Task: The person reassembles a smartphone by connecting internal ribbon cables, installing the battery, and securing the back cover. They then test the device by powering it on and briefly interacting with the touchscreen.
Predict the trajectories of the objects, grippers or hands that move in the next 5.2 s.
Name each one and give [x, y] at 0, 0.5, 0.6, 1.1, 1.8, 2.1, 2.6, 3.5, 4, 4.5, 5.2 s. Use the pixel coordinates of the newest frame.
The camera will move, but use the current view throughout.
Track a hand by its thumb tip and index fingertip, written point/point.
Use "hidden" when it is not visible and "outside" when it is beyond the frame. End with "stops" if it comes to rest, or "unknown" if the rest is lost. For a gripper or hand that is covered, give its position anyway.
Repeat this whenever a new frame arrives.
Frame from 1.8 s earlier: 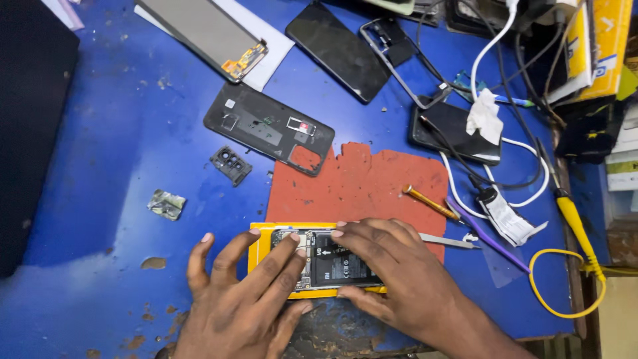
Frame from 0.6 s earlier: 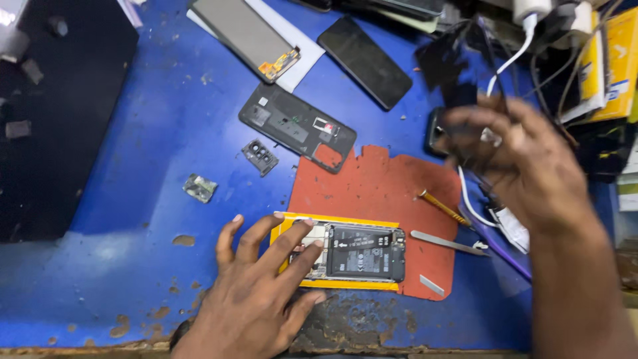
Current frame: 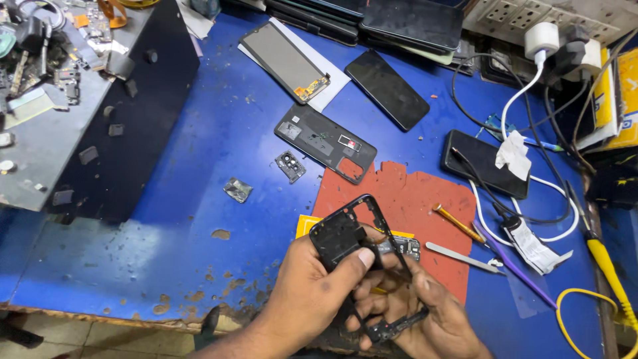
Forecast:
smartphone with exposed battery: [397, 249] [397, 249] [397, 249] [397, 249] [397, 249] [397, 249] [358, 255] [346, 252] [355, 254] [356, 261] [358, 256]
black phone midframe: [367, 267] [362, 268] [362, 268] [366, 266] [404, 226] [365, 255] [359, 256] [381, 246] [358, 255] [359, 262] hidden
left hand: [369, 256]/[382, 247] [361, 255]/[373, 247] [360, 255]/[375, 249] [363, 253]/[371, 243] [262, 245]/[264, 220] [296, 264]/[301, 239] [306, 270]/[317, 241] [288, 281]/[310, 249] [307, 279]/[320, 238] [309, 285]/[322, 246] [329, 256]/[342, 238]
right hand: [424, 274]/[374, 251] [418, 275]/[373, 261] [418, 274]/[375, 265] [423, 264]/[375, 252] [434, 285]/[428, 260] [410, 292]/[365, 286] [407, 297]/[363, 290] [420, 293]/[383, 279] [402, 297]/[365, 288] [404, 314]/[366, 297] [392, 272]/[392, 252]

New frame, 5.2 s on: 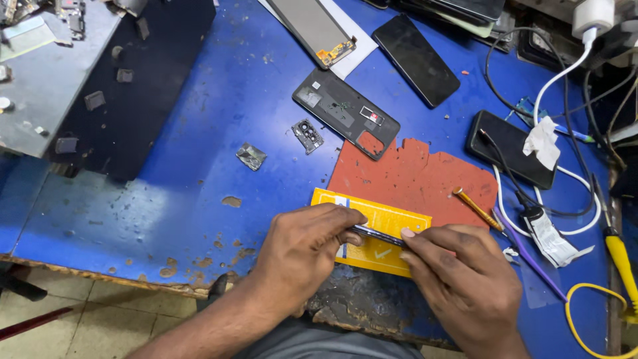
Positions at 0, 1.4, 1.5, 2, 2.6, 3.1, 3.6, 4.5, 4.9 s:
smartphone with exposed battery: [379, 235] [424, 223] [425, 228] [421, 218] [405, 218] [373, 227] [358, 226] [423, 231] [404, 239]
left hand: [343, 233]/[359, 216] [369, 225]/[402, 206] [371, 226]/[404, 207] [402, 239]/[412, 183] [347, 231]/[367, 206] [341, 242]/[362, 216] [338, 231]/[358, 200] [371, 234]/[403, 206] [360, 239]/[399, 219]
right hand: [407, 255]/[410, 234] [427, 238]/[448, 211] [427, 241]/[448, 217] [480, 215]/[492, 192] [437, 230]/[456, 204] [391, 236]/[392, 222] [385, 238]/[389, 222] [442, 238]/[456, 218] [414, 248]/[427, 228]

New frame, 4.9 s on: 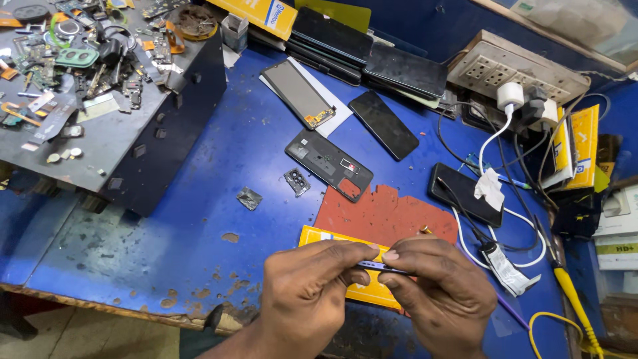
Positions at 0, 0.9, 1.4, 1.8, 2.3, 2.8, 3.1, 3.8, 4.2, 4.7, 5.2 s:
smartphone with exposed battery: [377, 266] [382, 273] [367, 274] [363, 278] [358, 281] [341, 275] [340, 275] [359, 259] [352, 276] [356, 286] [351, 279]
left hand: [341, 268]/[371, 248] [362, 286]/[373, 268] [345, 284]/[342, 280] [340, 292]/[338, 287] [349, 291]/[355, 249] [342, 287]/[350, 240] [344, 286]/[355, 230] [363, 304]/[318, 190] [349, 319]/[336, 240] [354, 328]/[344, 250] [348, 322]/[339, 234]
right hand: [386, 276]/[396, 258] [393, 283]/[400, 265] [388, 287]/[389, 270] [382, 288]/[382, 273] [363, 285]/[366, 272] [364, 285]/[361, 268] [360, 290]/[358, 269] [371, 285]/[376, 277] [356, 314]/[367, 290] [351, 323]/[342, 299] [371, 311]/[370, 290]

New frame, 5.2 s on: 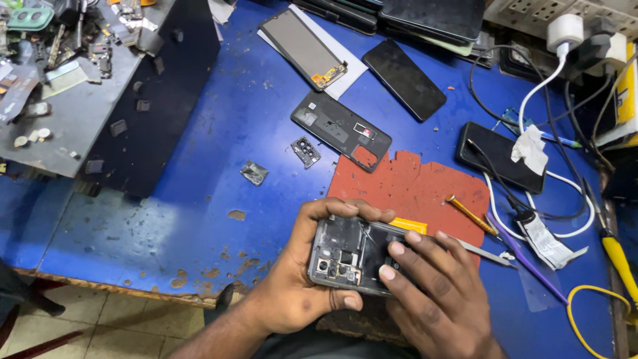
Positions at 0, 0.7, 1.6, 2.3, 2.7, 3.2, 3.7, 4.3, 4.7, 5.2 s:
smartphone with exposed battery: [367, 256] [363, 225] [401, 167] [387, 188] [387, 189] [392, 187] [399, 188] [401, 188] [394, 187] [390, 184]
left hand: [364, 307]/[353, 209] [364, 229]/[367, 216] [408, 159]/[410, 151] [396, 171]/[399, 168] [395, 174]/[396, 172] [400, 174]/[402, 171] [409, 176]/[406, 171] [412, 176]/[407, 173] [406, 178]/[407, 171] [401, 179]/[402, 171]
right hand: [390, 288]/[389, 268] [393, 259]/[408, 217] [422, 190]/[434, 154] [409, 210]/[412, 177] [410, 210]/[414, 175] [413, 211]/[421, 176] [419, 211]/[427, 176] [421, 211]/[430, 177] [415, 212]/[426, 178] [414, 212]/[423, 176]

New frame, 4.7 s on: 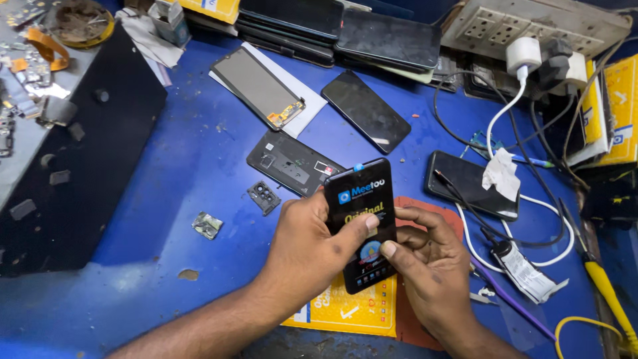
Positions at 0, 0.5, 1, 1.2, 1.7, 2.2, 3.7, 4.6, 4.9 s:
smartphone with exposed battery: [362, 225] [357, 223] [357, 219] [355, 206] [362, 210] [364, 211] [375, 212] [376, 225] [373, 207]
left hand: [370, 220]/[372, 210] [365, 220]/[368, 210] [363, 211]/[365, 202] [346, 183]/[359, 192] [346, 181]/[363, 196] [343, 178]/[365, 193] [364, 244]/[341, 123] [382, 254]/[364, 156] [385, 234]/[358, 144]
right hand: [388, 248]/[396, 212] [385, 249]/[392, 211] [383, 248]/[393, 208] [388, 235]/[379, 205] [410, 227]/[371, 212] [412, 228]/[375, 211] [377, 267]/[405, 207] [372, 265]/[373, 223] [393, 248]/[386, 206]

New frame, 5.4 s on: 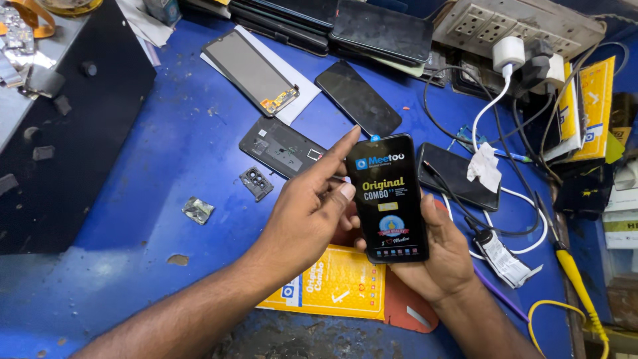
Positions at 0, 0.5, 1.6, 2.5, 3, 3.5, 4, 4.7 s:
smartphone with exposed battery: [389, 199] [388, 201] [375, 210] [341, 187] [341, 188] [344, 193] [351, 194] [368, 180]
left hand: [351, 191]/[358, 130] [350, 195]/[360, 132] [379, 247]/[361, 132] [317, 202]/[325, 91] [315, 207]/[329, 94] [313, 218]/[342, 106] [326, 216]/[342, 108] [329, 164]/[334, 134]
right hand: [433, 196]/[376, 180] [432, 197]/[376, 184] [366, 252]/[398, 194] [410, 237]/[425, 187] [405, 237]/[420, 189] [408, 235]/[414, 191] [383, 257]/[393, 202] [420, 200]/[392, 181]

